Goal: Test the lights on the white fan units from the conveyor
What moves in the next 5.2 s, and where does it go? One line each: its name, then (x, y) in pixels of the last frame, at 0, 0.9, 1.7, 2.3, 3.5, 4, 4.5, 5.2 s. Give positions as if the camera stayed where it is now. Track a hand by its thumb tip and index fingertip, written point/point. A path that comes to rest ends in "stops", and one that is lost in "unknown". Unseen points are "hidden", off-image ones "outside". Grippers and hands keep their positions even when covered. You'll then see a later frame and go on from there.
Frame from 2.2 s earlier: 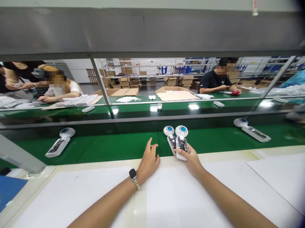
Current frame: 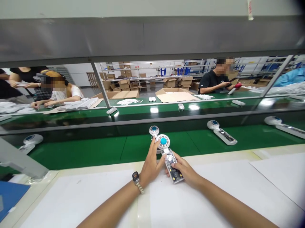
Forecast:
white handheld fan unit: (170, 159) (170, 160) (170, 161) (171, 162) (171, 162) (180, 143) (180, 139) (136, 143)
white handheld fan unit: (222, 133) (222, 133) (222, 133) (222, 133) (222, 133) (222, 133) (152, 139) (176, 146)
left hand: (164, 155)/(160, 140) (163, 154)/(163, 142) (163, 154)/(163, 142) (163, 154)/(163, 142) (163, 154)/(163, 142) (162, 155)/(162, 146) (156, 154)/(155, 146) (173, 168)/(172, 160)
right hand: (171, 162)/(167, 151) (168, 164)/(164, 155) (169, 163)/(164, 155) (170, 167)/(164, 155) (170, 168)/(164, 155) (179, 150)/(180, 137) (181, 153)/(181, 145) (175, 156)/(173, 146)

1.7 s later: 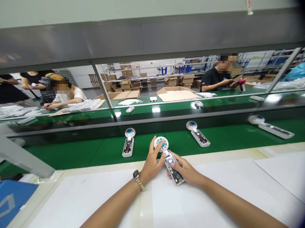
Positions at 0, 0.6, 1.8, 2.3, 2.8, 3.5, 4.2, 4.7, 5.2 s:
white handheld fan unit: (170, 161) (171, 162) (171, 162) (180, 142) (181, 139) (137, 144) stops
white handheld fan unit: (198, 134) (198, 134) (198, 134) (198, 134) (153, 139) (177, 145) (168, 164) stops
left hand: (164, 154)/(164, 142) (164, 153)/(164, 142) (165, 154)/(164, 142) (164, 155)/(163, 146) (158, 154)/(157, 145) (175, 168)/(173, 159) (163, 154)/(164, 143) stops
right hand: (170, 163)/(165, 154) (171, 167)/(165, 155) (172, 168)/(165, 154) (180, 150)/(181, 136) (182, 152)/(182, 144) (176, 156)/(174, 146) (169, 166)/(165, 158) stops

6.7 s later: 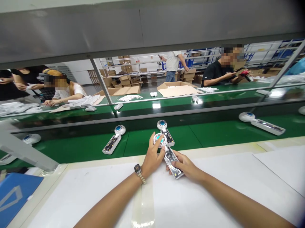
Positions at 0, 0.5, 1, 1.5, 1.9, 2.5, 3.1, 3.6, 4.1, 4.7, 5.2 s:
white handheld fan unit: (170, 156) (175, 143) (42, 146) stops
white handheld fan unit: (166, 132) (158, 134) (150, 136) (179, 139) (169, 157) (167, 157) (167, 157) (167, 157) (168, 158) (168, 157) (173, 145)
left hand: (163, 147)/(163, 136) (162, 146)/(158, 136) (156, 146)/(155, 142) (177, 165)/(177, 155) (162, 146)/(161, 136) (162, 148)/(163, 138) (162, 147)/(163, 138) (161, 146)/(162, 137) (162, 147)/(163, 137) (162, 147)/(163, 136) (162, 147)/(157, 132)
right hand: (170, 162)/(166, 153) (179, 148)/(175, 140) (181, 143)/(186, 130) (175, 150)/(174, 140) (170, 157)/(165, 151) (169, 159)/(163, 152) (169, 160)/(163, 151) (169, 162)/(164, 153) (169, 162)/(164, 152) (169, 162)/(164, 151) (177, 150)/(178, 137)

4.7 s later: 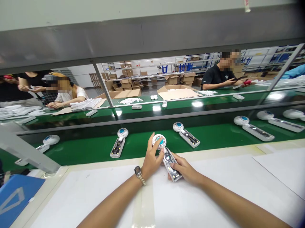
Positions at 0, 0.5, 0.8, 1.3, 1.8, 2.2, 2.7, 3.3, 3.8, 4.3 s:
white handheld fan unit: (168, 158) (172, 146) (191, 134) (189, 133) (176, 134) stops
white handheld fan unit: (186, 135) (186, 135) (186, 135) (186, 135) (156, 137) (148, 139) (175, 144) (170, 156) stops
left hand: (162, 149)/(163, 138) (162, 149)/(157, 135) (161, 149)/(158, 135) (162, 151)/(165, 142) (164, 154)/(163, 143) (156, 149)/(156, 146) (177, 167)/(175, 155) (163, 149)/(159, 136) (163, 148)/(162, 137) (163, 148)/(163, 137)
right hand: (169, 164)/(164, 154) (177, 152)/(178, 140) (187, 141)/(190, 133) (192, 139)/(197, 133) (186, 146)/(186, 138) (183, 147)/(183, 141) (174, 151)/(173, 144) (173, 157)/(169, 154) (170, 159)/(167, 154) (170, 159)/(166, 154)

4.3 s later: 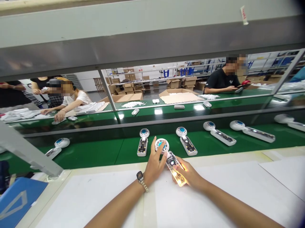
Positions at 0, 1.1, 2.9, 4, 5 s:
white handheld fan unit: (172, 163) (172, 162) (188, 139) stops
white handheld fan unit: (186, 141) (186, 141) (146, 143) (161, 154) (166, 156)
white handheld fan unit: (252, 132) (252, 132) (204, 136) (178, 157) (181, 154)
left hand: (165, 153)/(166, 142) (165, 153)/(165, 141) (149, 145)/(141, 142) (166, 154)/(161, 148) (171, 158)/(166, 149)
right hand: (173, 165)/(169, 159) (174, 168)/(169, 159) (195, 140)/(197, 137) (178, 161)/(177, 148) (181, 156)/(180, 145)

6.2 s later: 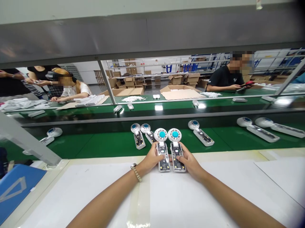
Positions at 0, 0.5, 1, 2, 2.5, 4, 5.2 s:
white handheld fan unit: (148, 133) (148, 133) (148, 133) (148, 133) hidden (151, 150) (153, 151)
white handheld fan unit: (163, 150) (163, 150) (162, 150) (150, 132) stops
white handheld fan unit: (177, 150) (177, 150) (177, 150) (189, 132) stops
white handheld fan unit: (201, 134) (201, 134) (201, 134) (201, 134) (159, 136) (171, 151) (172, 150)
left hand: (168, 156)/(162, 144) (168, 157)/(163, 144) (169, 157)/(163, 144) (139, 131)/(134, 129) unknown
right hand: (176, 154)/(176, 141) (177, 155)/(177, 140) (176, 155)/(178, 140) (196, 130)/(196, 127) (157, 142)/(161, 141) (170, 151)/(170, 145) (171, 151)/(171, 142)

